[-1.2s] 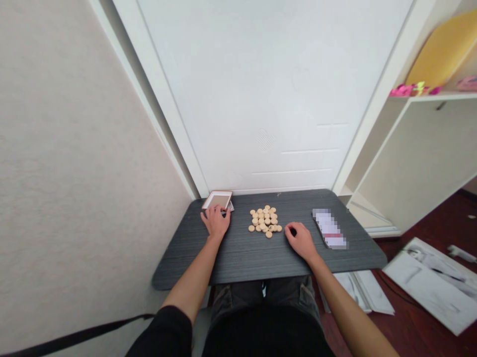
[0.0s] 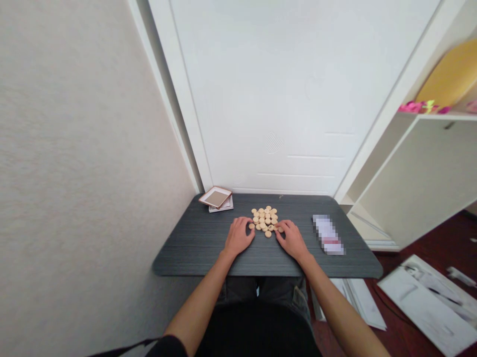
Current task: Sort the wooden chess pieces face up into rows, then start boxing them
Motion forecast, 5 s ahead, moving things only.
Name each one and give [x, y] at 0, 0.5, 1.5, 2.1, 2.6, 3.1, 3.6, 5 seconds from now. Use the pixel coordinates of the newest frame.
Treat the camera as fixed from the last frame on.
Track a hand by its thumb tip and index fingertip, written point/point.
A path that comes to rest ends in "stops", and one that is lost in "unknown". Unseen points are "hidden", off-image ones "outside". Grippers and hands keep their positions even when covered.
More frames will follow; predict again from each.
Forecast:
left hand: [252, 229]/[254, 223] [249, 227]/[250, 225] [253, 232]/[260, 219] [254, 233]/[261, 222] [254, 234]/[260, 222] [255, 233]/[259, 222] [261, 233]/[266, 226] [262, 233]/[261, 220]
right hand: [278, 232]/[275, 228] [283, 228]/[283, 226] [278, 234]/[273, 223] [276, 235]/[272, 224] [276, 235]/[272, 225] [279, 237]/[274, 232] [276, 240]/[269, 235] [270, 241]/[267, 226]

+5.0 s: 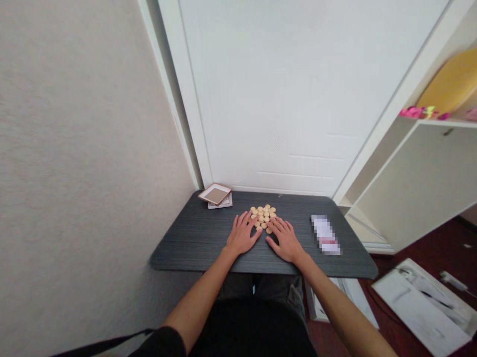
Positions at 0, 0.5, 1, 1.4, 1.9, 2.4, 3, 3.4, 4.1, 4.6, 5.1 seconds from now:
left hand: [261, 231]/[260, 218] [260, 230]/[259, 220] [259, 230]/[259, 221] [255, 234]/[257, 228] [253, 236]/[256, 231] [256, 238]/[260, 230] [255, 238]/[258, 228] [255, 238]/[258, 228] [263, 220]/[262, 218] [255, 214]/[253, 212] [249, 214]/[247, 214]
right hand: [268, 239]/[266, 224] [266, 235]/[263, 224] [266, 236]/[264, 226] [265, 242]/[262, 237] [265, 243]/[261, 239] [266, 242]/[262, 235] [270, 225]/[268, 219] [275, 223]/[274, 217] [277, 222]/[276, 218] [275, 223]/[275, 216] [272, 225]/[271, 217]

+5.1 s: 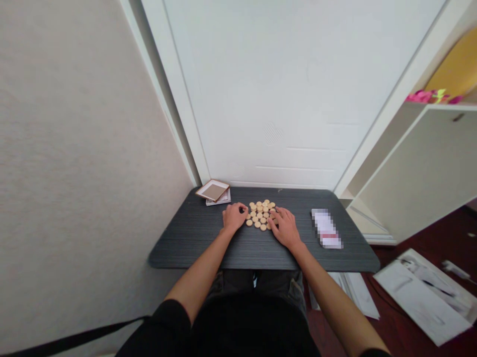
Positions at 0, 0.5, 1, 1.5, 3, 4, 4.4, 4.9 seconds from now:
left hand: [247, 210]/[246, 210] [254, 216]/[253, 209] [258, 219]/[258, 209] [257, 220]/[257, 210] [252, 214]/[251, 210] [261, 224]/[263, 214] stops
right hand: [271, 221]/[270, 213] [267, 222]/[264, 214] [264, 221]/[261, 213] [280, 214]/[278, 209] [284, 216]/[282, 212] [262, 211]/[261, 206] [267, 210]/[266, 206] [264, 212]/[262, 207]

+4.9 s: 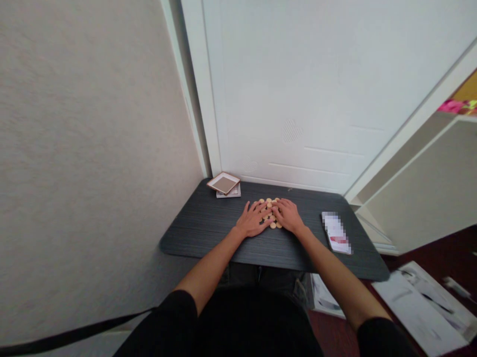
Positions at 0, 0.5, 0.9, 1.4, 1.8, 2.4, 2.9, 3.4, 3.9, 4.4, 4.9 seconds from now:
left hand: [272, 221]/[274, 209] [272, 222]/[274, 208] [272, 221]/[272, 207] [272, 222]/[274, 211] [272, 221]/[273, 210] [272, 221]/[271, 206] [272, 221]/[270, 206] [275, 230]/[269, 205] [274, 223]/[268, 200] [274, 205]/[272, 195] [275, 214]/[275, 201]
right hand: [274, 209]/[272, 205] [276, 209]/[275, 205] [280, 209]/[278, 205] [282, 207]/[281, 204] [288, 210]/[287, 206] [273, 209]/[272, 203] [273, 206]/[272, 201] [284, 229]/[289, 206] [278, 224]/[281, 203] [279, 207]/[277, 200] [279, 212]/[276, 202]

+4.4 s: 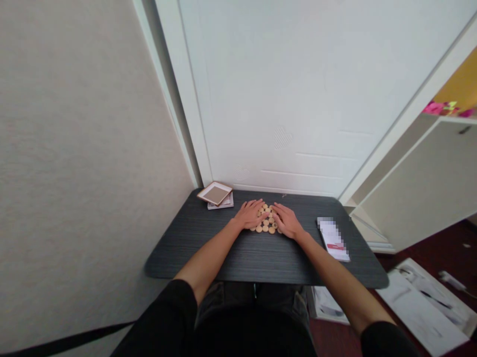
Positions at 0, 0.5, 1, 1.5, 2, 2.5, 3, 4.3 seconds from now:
left hand: [268, 215]/[266, 204] [270, 224]/[270, 210] [262, 240]/[262, 210] [264, 236]/[264, 211] [265, 235]/[265, 211] [268, 235]/[268, 211] [268, 235]/[269, 210] [268, 231]/[270, 212]
right hand: [274, 216]/[272, 208] [274, 222]/[270, 211] [272, 240]/[273, 213] [271, 236]/[271, 212] stops

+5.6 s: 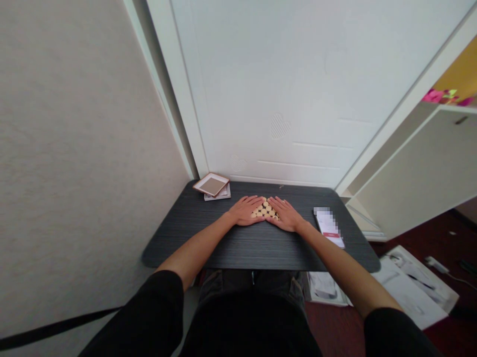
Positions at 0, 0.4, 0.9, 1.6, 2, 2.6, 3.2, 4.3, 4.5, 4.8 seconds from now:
left hand: [265, 219]/[267, 201] [265, 217]/[267, 200] [265, 213]/[267, 197] [253, 211]/[250, 194] [253, 215]/[247, 195] [254, 214]/[247, 193] [247, 214]/[241, 195] [243, 214]/[244, 211] [246, 215]/[246, 211] [250, 215]/[249, 211]

